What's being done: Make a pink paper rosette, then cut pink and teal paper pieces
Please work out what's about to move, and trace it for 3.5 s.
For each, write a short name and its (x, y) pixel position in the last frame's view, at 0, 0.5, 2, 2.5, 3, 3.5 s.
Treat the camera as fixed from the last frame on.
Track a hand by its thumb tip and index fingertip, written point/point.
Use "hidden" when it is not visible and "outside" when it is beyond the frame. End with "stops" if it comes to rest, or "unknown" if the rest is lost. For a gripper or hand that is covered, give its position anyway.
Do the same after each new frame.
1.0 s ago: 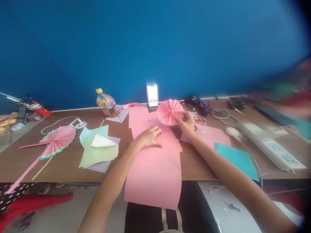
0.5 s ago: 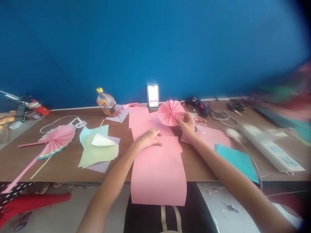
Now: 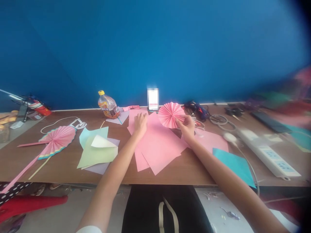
pink pleated paper rosette: (172, 115) (167, 118) (164, 115) (165, 114) (163, 117) (164, 120)
left hand: (148, 121)/(149, 118) (159, 122)/(153, 116) (160, 124)/(160, 122) (160, 125)/(160, 122) (160, 123)/(159, 119) (160, 125)/(160, 121)
right hand: (177, 120)/(181, 117) (173, 123)/(177, 121) (172, 125)/(170, 122) (174, 124)/(172, 122) (172, 126)/(171, 125) (178, 120)/(179, 118)

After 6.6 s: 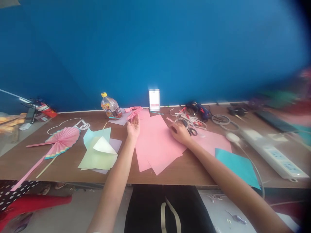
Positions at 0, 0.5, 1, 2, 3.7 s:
pink pleated paper rosette: (134, 115) (136, 115) (136, 113) (141, 115) (141, 115)
pink paper sheet: (159, 143) (159, 143) (159, 143) (162, 144) (167, 117)
left hand: (128, 120)/(133, 115) (136, 117)/(140, 113) (137, 118)/(141, 116) (161, 130)/(162, 126) unknown
right hand: (172, 129)/(170, 129) (172, 130)/(169, 129) (177, 129)/(174, 128) (171, 129)/(170, 125) (187, 115)/(187, 111)

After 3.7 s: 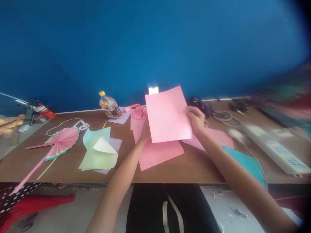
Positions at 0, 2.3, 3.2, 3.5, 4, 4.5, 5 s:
pink paper sheet: (168, 115) (165, 114) (170, 119) (170, 124) (171, 135) (169, 136) (169, 133)

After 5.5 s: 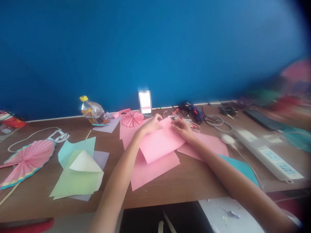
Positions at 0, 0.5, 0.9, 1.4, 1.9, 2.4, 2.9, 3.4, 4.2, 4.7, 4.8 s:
left hand: (163, 127)/(162, 121) (162, 125)/(163, 118) (163, 127)/(164, 122) (166, 128)/(166, 123) (158, 131)/(154, 130) (160, 127)/(160, 124) (160, 130)/(160, 128) (164, 127)/(160, 129) (166, 127)/(161, 130) stops
right hand: (171, 126)/(173, 124) (172, 125)/(174, 129) (173, 124)/(175, 128) (174, 123)/(176, 127) (175, 122)/(177, 127) (176, 122)/(177, 122) (177, 121)/(176, 119) (176, 122)/(177, 126) stops

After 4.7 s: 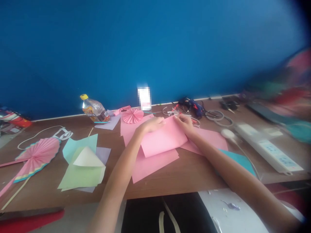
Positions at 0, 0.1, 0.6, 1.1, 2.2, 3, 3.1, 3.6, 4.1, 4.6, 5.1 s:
pink paper sheet: (164, 137) (164, 137) (164, 137) (165, 134) (163, 135) (153, 138) (153, 138) (153, 139) (155, 138) (151, 138) (150, 138)
right hand: (175, 117)/(177, 123) (175, 117)/(177, 123) (175, 117)/(178, 123) (178, 115)/(179, 121) (174, 117)/(176, 122) (148, 137)/(148, 133) (144, 139)/(144, 129) (147, 148)/(147, 131) (164, 135)/(164, 123) (151, 141)/(151, 128) (152, 140)/(152, 129)

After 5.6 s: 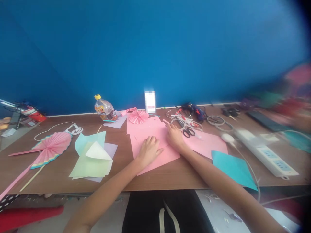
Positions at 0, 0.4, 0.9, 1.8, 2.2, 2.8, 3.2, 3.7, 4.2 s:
pink paper sheet: (154, 137) (151, 136) (151, 107) (154, 117) (150, 114) (147, 113) (151, 113) (161, 112) (160, 116)
left hand: (163, 150)/(159, 144) (156, 145)/(159, 146) (140, 112)/(143, 119) (144, 120)/(147, 119) (143, 120)/(145, 118) (142, 120)/(143, 119) (142, 120)/(145, 117) (150, 119)/(154, 118) (147, 120)/(149, 119)
right hand: (170, 133)/(165, 125) (170, 129)/(165, 124) (181, 118)/(177, 116) (173, 124)/(172, 123) (157, 134)/(165, 120) (161, 132)/(162, 121) (161, 133)/(163, 120) (159, 132)/(159, 131) (160, 133)/(160, 131)

